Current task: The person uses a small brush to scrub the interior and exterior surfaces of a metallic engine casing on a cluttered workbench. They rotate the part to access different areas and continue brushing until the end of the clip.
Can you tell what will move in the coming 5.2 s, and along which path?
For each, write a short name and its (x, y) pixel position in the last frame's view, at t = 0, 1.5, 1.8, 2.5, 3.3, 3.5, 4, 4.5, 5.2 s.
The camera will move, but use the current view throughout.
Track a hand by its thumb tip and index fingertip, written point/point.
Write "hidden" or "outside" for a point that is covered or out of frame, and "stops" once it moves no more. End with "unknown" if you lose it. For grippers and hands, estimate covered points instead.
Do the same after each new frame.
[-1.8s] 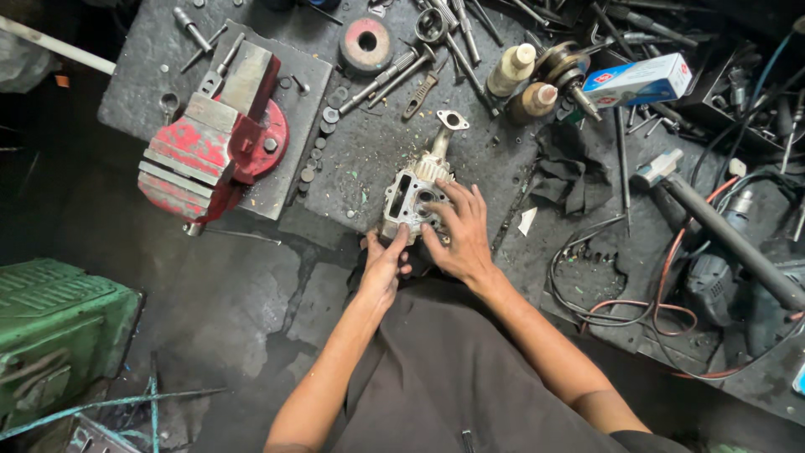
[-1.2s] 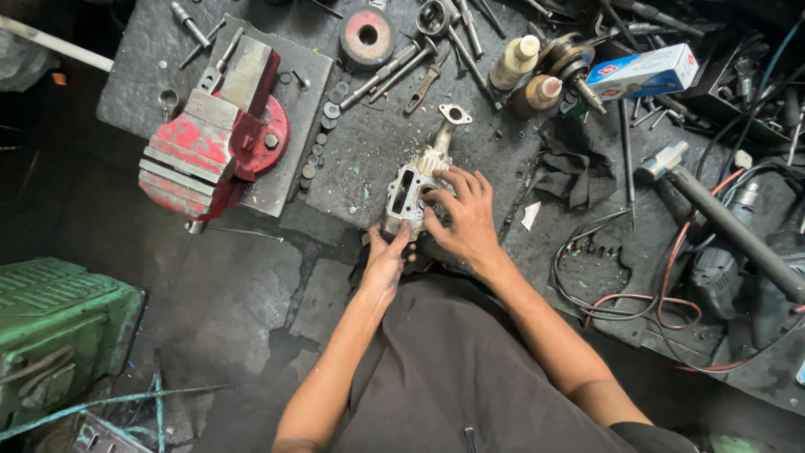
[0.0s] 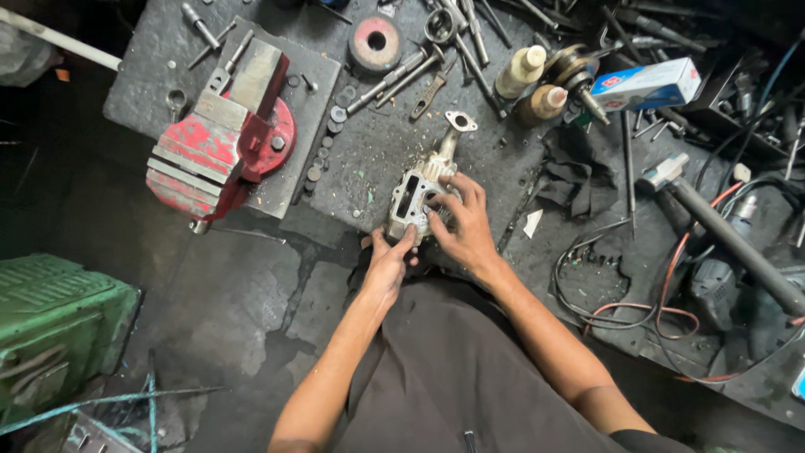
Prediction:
right hand: (432, 215)/(434, 202) (434, 197)/(445, 190) (433, 205)/(443, 200) (440, 206)/(447, 197) (437, 212)/(438, 203) (442, 215)/(442, 198) (433, 227)/(434, 205) (433, 222)/(434, 199) (428, 213)/(430, 195)

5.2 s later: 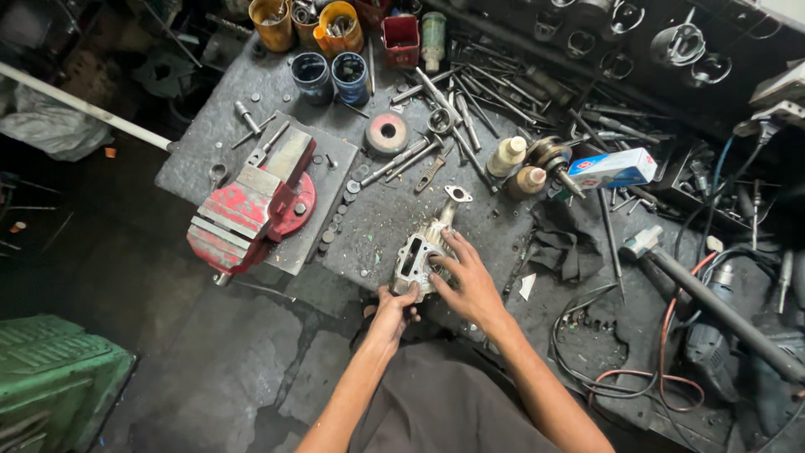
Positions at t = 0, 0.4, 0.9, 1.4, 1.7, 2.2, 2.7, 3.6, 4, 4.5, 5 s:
right hand: (432, 278)/(434, 262) (432, 275)/(436, 264) (432, 276)/(436, 266) (433, 277)/(437, 265) (433, 276)/(436, 265) (434, 276)/(436, 264) (431, 277)/(435, 266) (434, 277)/(437, 267) (433, 278)/(438, 267) (429, 279)/(433, 265) (489, 219)/(488, 208)

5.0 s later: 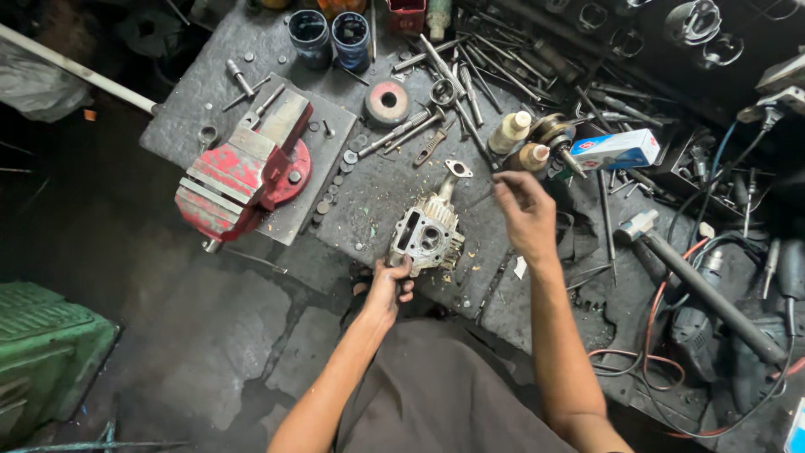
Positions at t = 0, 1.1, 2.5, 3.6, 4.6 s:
thin metal valve stem: (485, 194) (436, 230) hidden hidden hidden
left hand: (409, 260)/(398, 256) (401, 260)/(384, 257) (360, 240)/(347, 235) (406, 260)/(404, 259) (411, 264)/(404, 265)
right hand: (491, 190)/(491, 180) (441, 247)/(446, 236) (434, 251)/(435, 243) stops

